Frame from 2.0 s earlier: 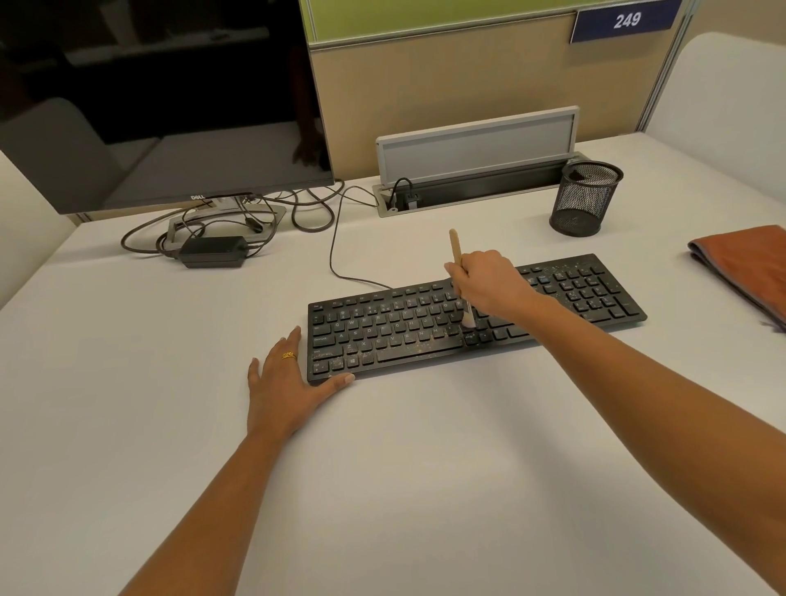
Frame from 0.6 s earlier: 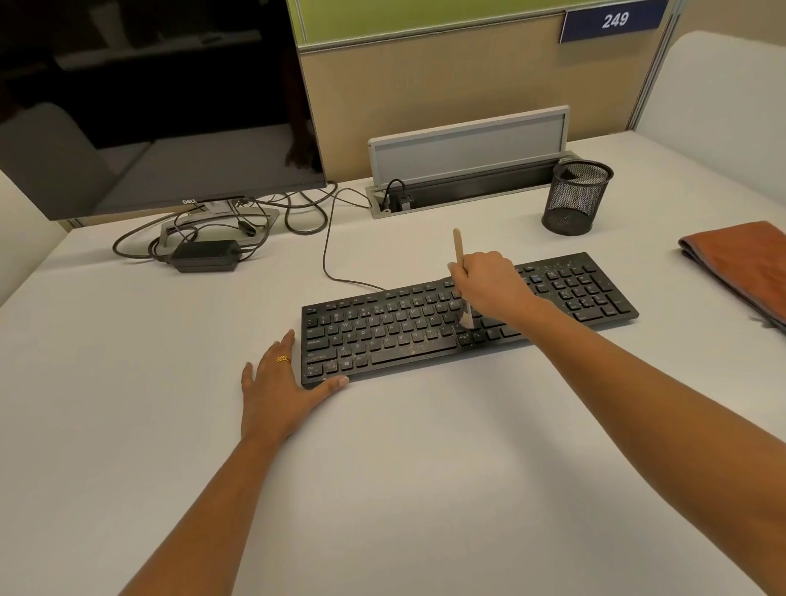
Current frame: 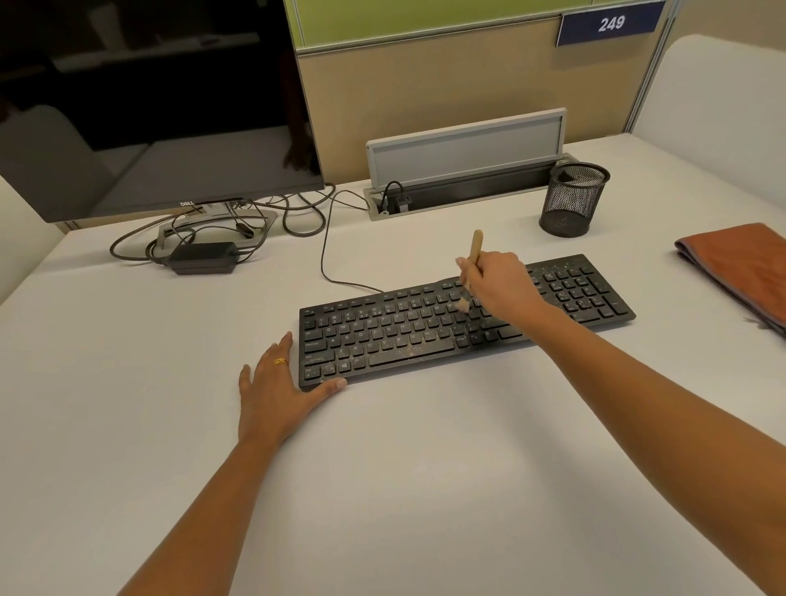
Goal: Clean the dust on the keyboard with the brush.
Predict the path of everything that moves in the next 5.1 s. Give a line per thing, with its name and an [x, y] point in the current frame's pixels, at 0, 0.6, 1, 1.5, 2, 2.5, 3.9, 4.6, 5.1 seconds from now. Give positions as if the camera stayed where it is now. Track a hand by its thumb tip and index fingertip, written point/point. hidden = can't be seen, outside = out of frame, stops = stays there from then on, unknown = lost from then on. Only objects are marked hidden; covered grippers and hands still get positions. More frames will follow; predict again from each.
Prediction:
small wooden-handled brush: [470, 272] [467, 273] [467, 274] [481, 292] [476, 283] [483, 277] [489, 277] [503, 281] [496, 278]
right hand: [460, 251]/[465, 278] [456, 252]/[455, 281] [456, 256]/[455, 284] [466, 291]/[466, 307] [460, 270]/[464, 300] [468, 264]/[470, 293] [472, 266]/[473, 294] [487, 272]/[488, 298] [485, 265]/[488, 295]

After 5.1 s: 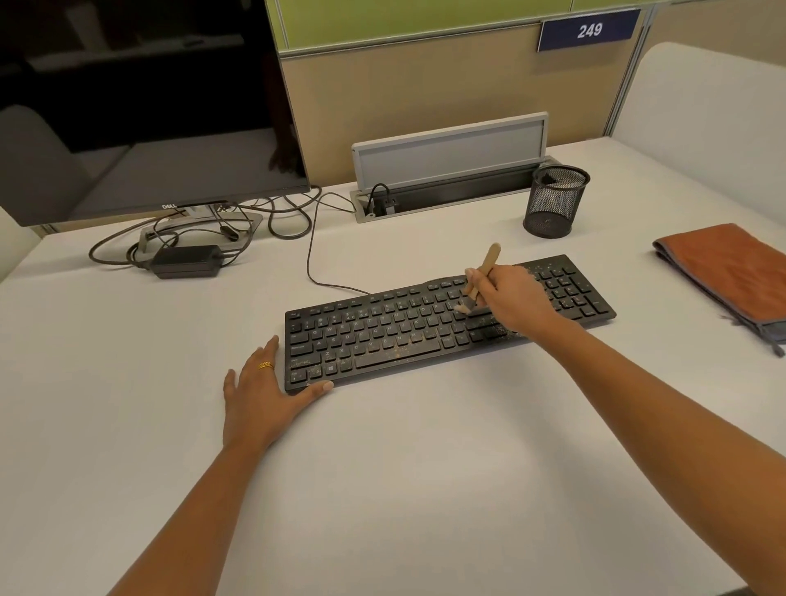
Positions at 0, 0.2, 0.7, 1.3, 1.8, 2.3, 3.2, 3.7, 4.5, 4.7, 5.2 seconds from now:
small wooden-handled brush: [479, 279] [481, 276] [485, 274] [483, 271] [485, 270] [473, 276] [501, 267] [512, 268] [507, 274] [492, 271] [472, 272]
right hand: [468, 267]/[472, 296] [470, 259]/[469, 288] [474, 257]/[484, 279] [472, 255]/[483, 273] [472, 253]/[484, 270] [462, 254]/[470, 279] [492, 249]/[503, 264] [502, 250]/[510, 267] [497, 252]/[499, 281] [479, 254]/[473, 285] [460, 256]/[461, 284]

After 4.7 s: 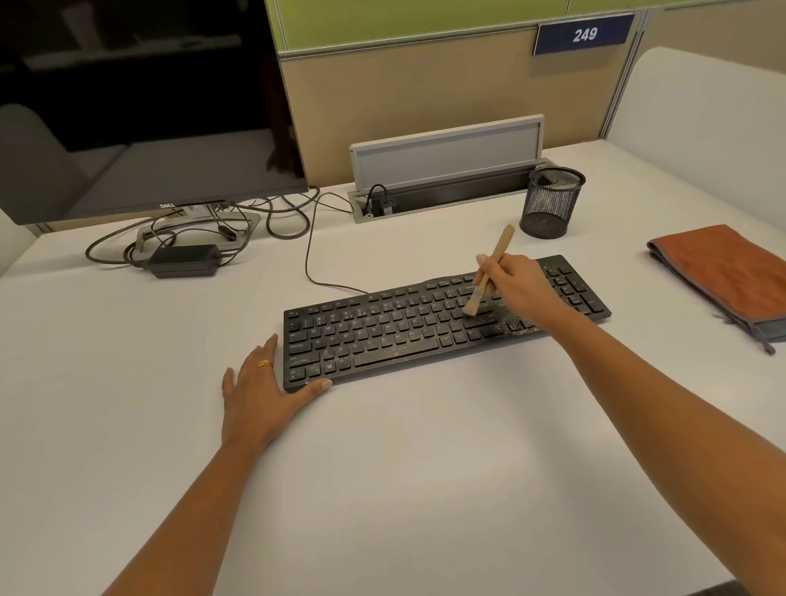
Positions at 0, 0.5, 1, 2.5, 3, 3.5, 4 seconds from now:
small wooden-handled brush: [490, 270] [471, 271] [467, 277] [399, 294] [309, 335] [301, 332] [303, 322]
left hand: [327, 380]/[270, 330] [328, 379]/[271, 330] [328, 379]/[271, 330] [318, 379]/[261, 342] stops
right hand: [478, 253]/[471, 284] [458, 255]/[459, 283] [456, 261]/[461, 288] [385, 283]/[386, 296] [294, 326]/[299, 348] [284, 323]/[309, 344] [284, 306]/[305, 335]

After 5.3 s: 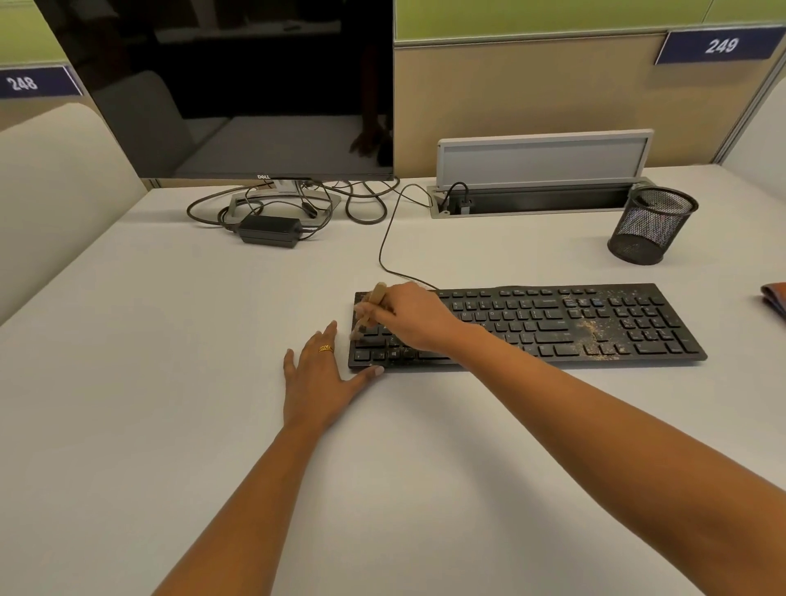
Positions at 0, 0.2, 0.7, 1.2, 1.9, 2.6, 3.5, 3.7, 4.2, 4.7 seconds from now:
small wooden-handled brush: [368, 311] [391, 303] [400, 295] [390, 304] [382, 313] [399, 308] [403, 305] [411, 301] [394, 303] [404, 301]
right hand: [357, 298]/[364, 321] [378, 287]/[396, 315] [394, 270]/[401, 293] [379, 290]/[393, 320] [364, 290]/[381, 312] [382, 286]/[399, 312] [391, 286]/[405, 315] [398, 275]/[408, 301] [381, 288]/[396, 323] [392, 283]/[402, 316]

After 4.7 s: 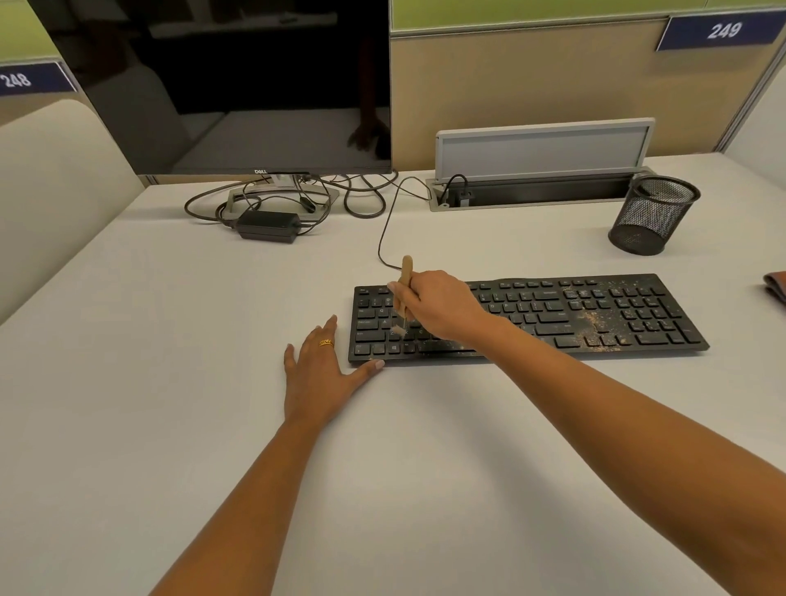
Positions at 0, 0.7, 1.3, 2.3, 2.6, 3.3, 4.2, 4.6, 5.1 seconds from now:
small wooden-handled brush: [403, 295] [397, 298] [409, 296] [415, 297] [416, 300] [415, 294] [413, 296] [429, 283] [422, 287]
right hand: [390, 277]/[401, 309] [385, 280]/[389, 310] [397, 275]/[406, 303] [401, 273]/[414, 299] [400, 277]/[415, 298] [404, 276]/[417, 307] [400, 278]/[405, 309] [419, 263]/[426, 290] [411, 272]/[418, 302]

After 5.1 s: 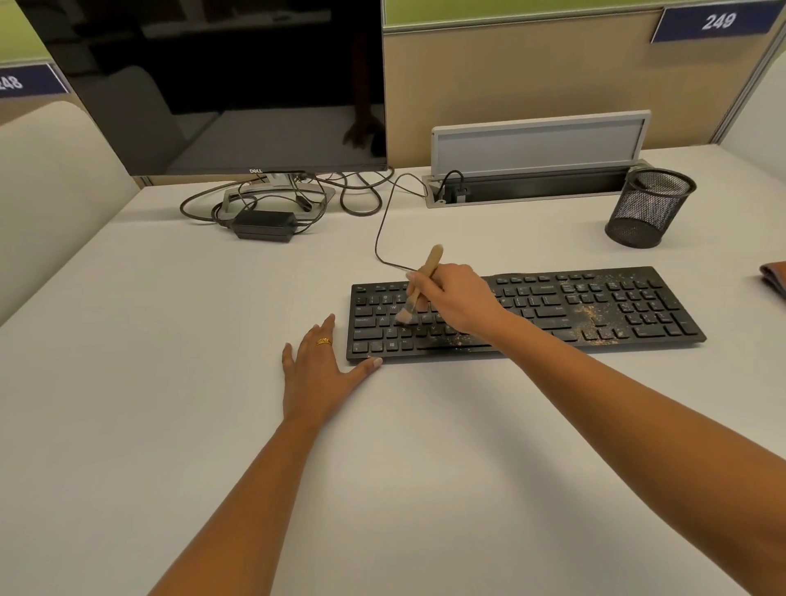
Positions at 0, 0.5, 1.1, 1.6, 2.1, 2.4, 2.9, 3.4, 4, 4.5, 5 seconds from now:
small wooden-handled brush: [420, 284] [433, 283] [439, 286] [433, 296] [441, 294] [439, 295] [438, 301] [443, 297] [454, 289] stops
right hand: [408, 268]/[415, 299] [422, 268]/[429, 296] [428, 265]/[430, 298] [419, 282]/[433, 312] [429, 281]/[438, 313] [428, 283]/[440, 316] [422, 291]/[429, 313] [426, 289]/[441, 315] [442, 272]/[454, 303] [432, 272]/[445, 305] [438, 283]/[454, 312]

